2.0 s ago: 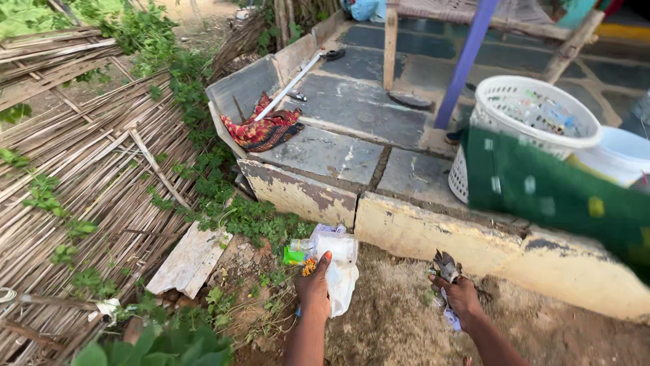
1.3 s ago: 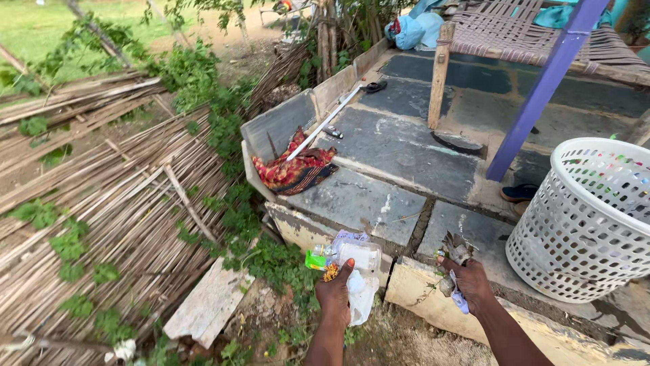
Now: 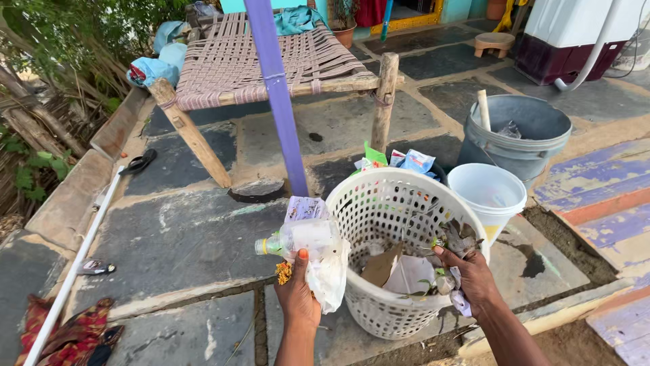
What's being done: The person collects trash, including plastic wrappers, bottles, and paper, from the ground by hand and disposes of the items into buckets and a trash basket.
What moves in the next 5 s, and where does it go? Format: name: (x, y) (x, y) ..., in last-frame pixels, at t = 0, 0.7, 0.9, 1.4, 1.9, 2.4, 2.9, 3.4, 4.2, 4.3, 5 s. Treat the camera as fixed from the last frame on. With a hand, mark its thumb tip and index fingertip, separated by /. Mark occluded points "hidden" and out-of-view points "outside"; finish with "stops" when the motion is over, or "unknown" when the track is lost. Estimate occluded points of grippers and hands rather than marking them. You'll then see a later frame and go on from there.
clear plastic bottle: (303, 238) (381, 206) (381, 205) (377, 204) (396, 208) (384, 208) (387, 215) (406, 225) (414, 232) (413, 230) (392, 219)
green wrapper: (276, 245) (391, 144) (380, 133) (364, 124) (404, 121) (400, 137) (403, 142) (429, 136) (448, 131) (454, 123) (486, 105)
crumpled white plastic bag: (328, 279) (390, 240) (385, 238) (372, 235) (393, 236) (385, 235) (384, 243) (396, 253) (397, 257) (397, 255) (375, 249)
dried orange flower garland: (283, 271) (357, 225) (355, 220) (348, 218) (371, 222) (362, 223) (362, 229) (382, 232) (395, 238) (395, 237) (362, 220)
crumpled lilac paper: (305, 209) (380, 183) (381, 184) (372, 186) (392, 188) (377, 193) (378, 197) (404, 210) (407, 219) (408, 217) hidden
bunch of dry leaves and paper scraps: (456, 252) (489, 217) (469, 212) (445, 212) (444, 213) (432, 212) (417, 251) hidden hidden hidden hidden
left hand: (304, 253)/(299, 241) (377, 212)/(368, 211) (376, 208)/(367, 208) (372, 210)/(362, 206) (397, 218)/(383, 209) (386, 218)/(370, 208) (388, 226)/(373, 216) (405, 238)/(391, 221) (406, 248)/(403, 226) (404, 245)/(403, 221) (390, 221)/(375, 222)
right hand: (436, 250)/(438, 253) (470, 217)/(473, 222) (453, 211)/(458, 217) (433, 208)/(434, 210) (439, 204)/(438, 209) (429, 202)/(425, 206) (428, 249)/(404, 221) (406, 191)/(394, 177) (405, 210)/(403, 214) (411, 202)/(408, 206) (457, 176)/(455, 179)

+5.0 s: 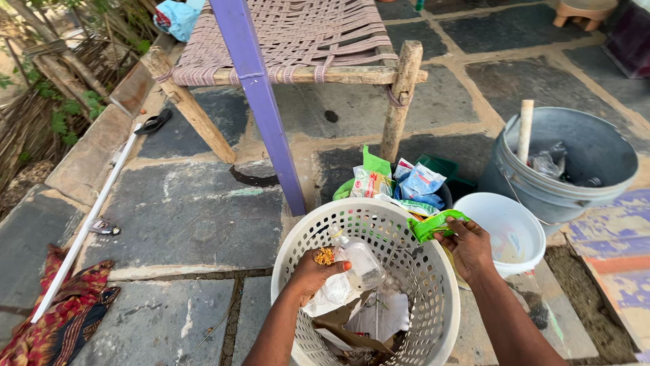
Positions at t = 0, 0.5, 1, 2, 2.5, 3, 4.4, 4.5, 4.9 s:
clear plastic bottle: (359, 261) (360, 234) (351, 227) (366, 197) (365, 202) (364, 210) (400, 216) (407, 211) (420, 211)
green wrapper: (437, 225) (470, 168) (438, 175) (438, 175) hidden hidden hidden hidden hidden
crumpled white plastic bag: (330, 294) (376, 248) (384, 231) (433, 194) (451, 182) (447, 174) (511, 122) (515, 121) (521, 117)
dried orange flower garland: (324, 256) (323, 252) (321, 256) (371, 246) (394, 261) (392, 246) (432, 232) (428, 239) (418, 255)
crumpled lilac paper: hidden hidden hidden (394, 208) (358, 252) stops
left hand: (352, 267)/(341, 257) (348, 248)/(340, 243) (344, 244)/(333, 240) (362, 218)/(357, 213) (359, 223)/(360, 221) (354, 224)/(357, 224) (379, 224)/(395, 229) (385, 218)/(401, 221) (396, 215)/(409, 224)
right hand: (453, 217)/(451, 218) (451, 194)/(454, 190) (420, 243)/(416, 234) (415, 221)/(410, 215) (445, 203)/(441, 194) (431, 201)/(425, 202) (496, 153)/(482, 149) (495, 157)/(478, 152) (507, 146)/(494, 143)

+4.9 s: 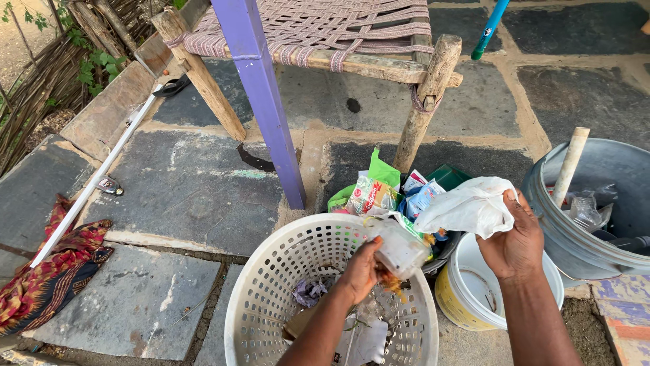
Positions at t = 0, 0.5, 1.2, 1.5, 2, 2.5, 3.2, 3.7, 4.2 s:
clear plastic bottle: (396, 245) (374, 204) (382, 224) (373, 230) (410, 226) (576, 188) (592, 177) hidden hidden
crumpled white plastic bag: (469, 207) (457, 200) (425, 208) stops
dried orange flower garland: (394, 285) (364, 234) (430, 220) hidden hidden hidden hidden hidden hidden
white perforated plastic basket: (331, 300) (331, 300) (331, 300) (331, 300) (331, 300) (331, 300) (320, 290) (306, 278) (322, 263)
left hand: (379, 238)/(393, 248) (351, 201)/(370, 202) (365, 215)/(369, 214) (364, 228)/(359, 226) (401, 235)/(390, 232) (432, 240)/(428, 237) (358, 234)/(354, 217) (313, 248)/(310, 231) (249, 283)/(243, 265)
right hand: (509, 192)/(496, 184) (490, 209)/(485, 199) (441, 221)/(444, 206) (408, 275)/(408, 258) (424, 246)/(425, 219) (567, 204)/(600, 184) (381, 262)/(387, 235) (377, 240)/(388, 221) (303, 263)/(296, 230)

